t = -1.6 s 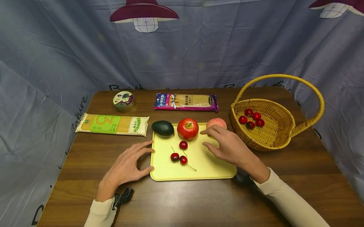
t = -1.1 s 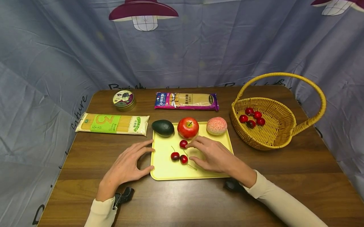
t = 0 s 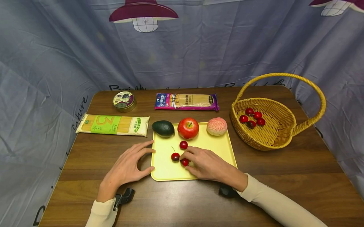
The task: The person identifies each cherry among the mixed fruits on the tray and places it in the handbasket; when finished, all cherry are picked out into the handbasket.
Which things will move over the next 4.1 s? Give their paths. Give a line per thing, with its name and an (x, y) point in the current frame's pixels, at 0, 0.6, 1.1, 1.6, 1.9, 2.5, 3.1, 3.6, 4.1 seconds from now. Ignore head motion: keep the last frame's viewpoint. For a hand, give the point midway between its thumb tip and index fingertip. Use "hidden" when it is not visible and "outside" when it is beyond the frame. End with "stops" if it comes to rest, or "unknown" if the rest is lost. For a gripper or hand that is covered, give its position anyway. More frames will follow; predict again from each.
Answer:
red cherry with stem: (185, 162) (194, 150) (211, 136) (232, 126) (241, 122) (253, 117) stops
right hand: (188, 165) (197, 153) (215, 140) (235, 128) (243, 124) (256, 117) (258, 117) (258, 117) (258, 119)

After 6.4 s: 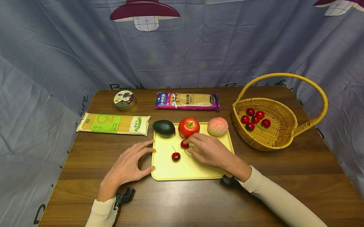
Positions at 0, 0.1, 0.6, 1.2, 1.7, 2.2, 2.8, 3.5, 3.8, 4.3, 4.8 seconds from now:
crimson cherry with stem: (185, 144) (185, 144) (185, 147) (188, 152) (196, 147) (213, 135) (237, 124) (255, 121) stops
right hand: (190, 149) (189, 150) (187, 151) (191, 155) (199, 149) (218, 138) (241, 127) (259, 121) stops

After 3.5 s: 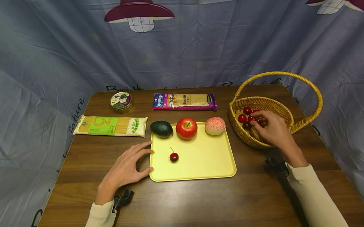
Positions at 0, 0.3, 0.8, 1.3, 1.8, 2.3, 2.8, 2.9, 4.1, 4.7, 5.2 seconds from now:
right hand: (256, 120) (256, 121) (257, 121) (257, 122) (258, 119) (244, 120) (222, 127) (217, 128) (178, 159) (177, 164) (183, 164)

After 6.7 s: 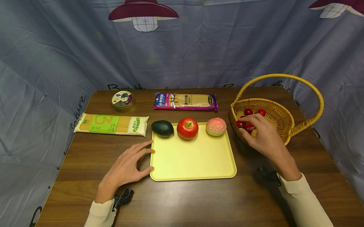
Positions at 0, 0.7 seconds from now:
dark red cherry with stem: (241, 124) (256, 120)
right hand: (244, 126) (260, 122)

